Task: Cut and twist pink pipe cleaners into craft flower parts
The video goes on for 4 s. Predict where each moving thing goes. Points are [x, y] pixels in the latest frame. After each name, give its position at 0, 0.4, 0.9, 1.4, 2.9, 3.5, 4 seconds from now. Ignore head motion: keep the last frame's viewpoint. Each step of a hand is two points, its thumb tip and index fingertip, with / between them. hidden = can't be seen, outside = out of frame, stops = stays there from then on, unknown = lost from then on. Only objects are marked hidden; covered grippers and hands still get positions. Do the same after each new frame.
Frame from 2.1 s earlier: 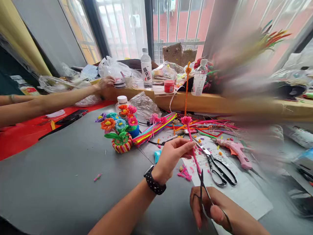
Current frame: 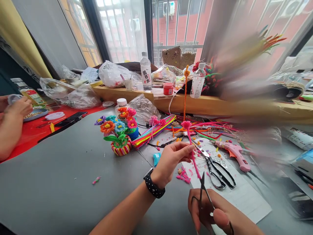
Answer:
pink pipe cleaner flower with stem: [191, 146] [191, 145] [193, 146] [190, 144] [189, 144] [190, 144] [185, 141]
small metal scissors: [203, 192] [200, 195] [201, 193] [201, 190] [200, 188] [199, 191] [199, 178]
left hand: [194, 147]/[194, 151] [195, 147]/[194, 152] [197, 148]/[195, 154] [194, 146]/[193, 151] [192, 144]/[192, 148] [193, 144]/[193, 149] [188, 142]/[188, 145]
right hand: [221, 214]/[197, 231] [213, 217]/[198, 234] [215, 217]/[199, 234] [214, 210]/outside [197, 204]/[210, 233] [205, 216]/outside [197, 188]/[188, 206]

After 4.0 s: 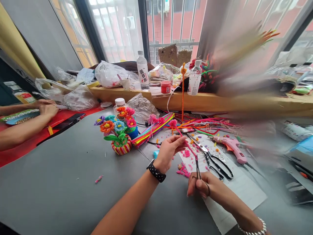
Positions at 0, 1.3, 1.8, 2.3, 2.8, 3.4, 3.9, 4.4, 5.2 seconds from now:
pink pipe cleaner flower with stem: [183, 138] [185, 137] [189, 137] [192, 136] [186, 134] [183, 133] [186, 135] [189, 136] [190, 138]
small metal scissors: [198, 172] [194, 167] [194, 170] [193, 173] [192, 169] [193, 169] [195, 176] [196, 172] [194, 173]
left hand: [187, 138]/[186, 141] [186, 137]/[187, 139] [193, 143]/[194, 143] [195, 149]/[196, 148] [187, 137]/[192, 141] [186, 138]/[187, 139] [189, 139]/[190, 140] [193, 142]/[194, 144] [194, 144]/[194, 145]
right hand: [196, 181]/[188, 199] [186, 175]/[189, 180] [185, 180]/[184, 181] [183, 185]/[190, 184] [186, 178]/[192, 183] [193, 178]/[195, 194] [206, 192]/[191, 201] [209, 187]/[194, 203] [207, 188]/[197, 206]

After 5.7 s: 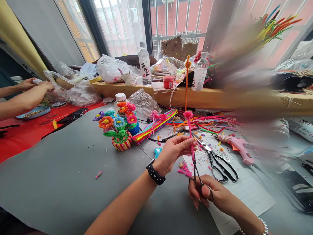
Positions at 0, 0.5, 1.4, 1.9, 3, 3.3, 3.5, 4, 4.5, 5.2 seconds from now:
pink pipe cleaner flower with stem: [191, 134] [187, 133] [186, 134] [190, 137] [188, 137] [185, 139] [184, 139] [186, 140] [186, 140] [183, 137]
left hand: [194, 140]/[196, 143] [190, 136]/[191, 138] [189, 136]/[189, 138] [193, 140]/[194, 143] [192, 140]/[193, 143] [186, 134]/[189, 136] [186, 135]/[188, 137] [189, 136]/[189, 141] [189, 137]/[190, 141] [185, 134]/[187, 134]
right hand: [205, 188]/[198, 201] [199, 180]/[200, 198] [196, 187]/[197, 204] [207, 194]/[192, 206] [201, 182]/[198, 200] [200, 186]/[199, 203] [198, 185]/[200, 203] [199, 190]/[199, 206] [196, 187]/[200, 202] [196, 184]/[205, 202]

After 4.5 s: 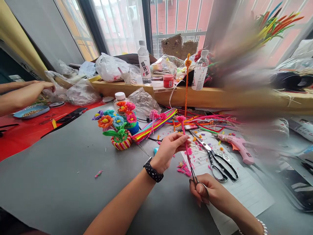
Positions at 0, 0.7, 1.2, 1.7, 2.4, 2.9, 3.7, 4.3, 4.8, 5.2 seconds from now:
pink pipe cleaner flower with stem: [185, 140] [183, 137] [187, 140] [192, 146] [189, 142] [189, 142] [187, 142] [193, 147] [191, 145] [190, 144]
small metal scissors: [193, 173] [195, 173] [194, 177] [194, 180] [196, 173] [196, 175] [195, 173] [194, 176] [195, 173] [196, 173]
left hand: [189, 137]/[189, 140] [184, 134]/[186, 134] [190, 138]/[190, 139] [197, 146]/[196, 149] [195, 141]/[193, 144] [193, 139]/[192, 142] [187, 135]/[189, 135] [197, 143]/[197, 145] [194, 140]/[193, 143] [193, 139]/[193, 143]
right hand: [196, 186]/[200, 202] [195, 183]/[204, 202] [204, 193]/[194, 213] [211, 199]/[192, 215] [205, 188]/[200, 210] [199, 186]/[203, 206] [191, 182]/[203, 202] [202, 193]/[194, 205] [201, 187]/[198, 203] [197, 184]/[198, 201]

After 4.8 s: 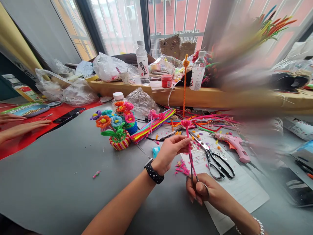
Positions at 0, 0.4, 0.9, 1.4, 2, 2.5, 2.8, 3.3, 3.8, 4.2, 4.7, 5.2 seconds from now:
right hand: [198, 185]/[195, 201] [195, 182]/[196, 199] [202, 183]/[192, 201] [198, 183]/[196, 200] [193, 181]/[201, 198] [201, 185]/[196, 206] [203, 184]/[196, 206] [195, 181]/[199, 200] [194, 186]/[198, 204] [197, 185]/[198, 204] [195, 185]/[199, 204] [195, 183]/[197, 202]

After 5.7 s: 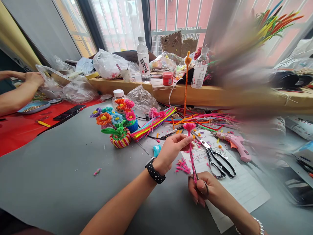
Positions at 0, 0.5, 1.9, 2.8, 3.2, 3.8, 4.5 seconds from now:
pink pipe cleaner flower with stem: [190, 148] [189, 147] [189, 148] [194, 153] [193, 151] [195, 142] [186, 135]
small metal scissors: [195, 172] [194, 171] [193, 167] [211, 161] [209, 161] [211, 159] [196, 172]
left hand: [194, 137]/[192, 143] [192, 137]/[191, 143] [194, 138]/[193, 142] [199, 143]/[200, 144] [196, 139]/[196, 141] [200, 145]/[198, 144] [193, 137]/[188, 137]
right hand: [198, 181]/[197, 202] [193, 178]/[199, 199] [192, 177]/[196, 203] [194, 165]/[199, 176] [192, 169]/[195, 178] [195, 167]/[198, 176] [198, 189]/[183, 186]

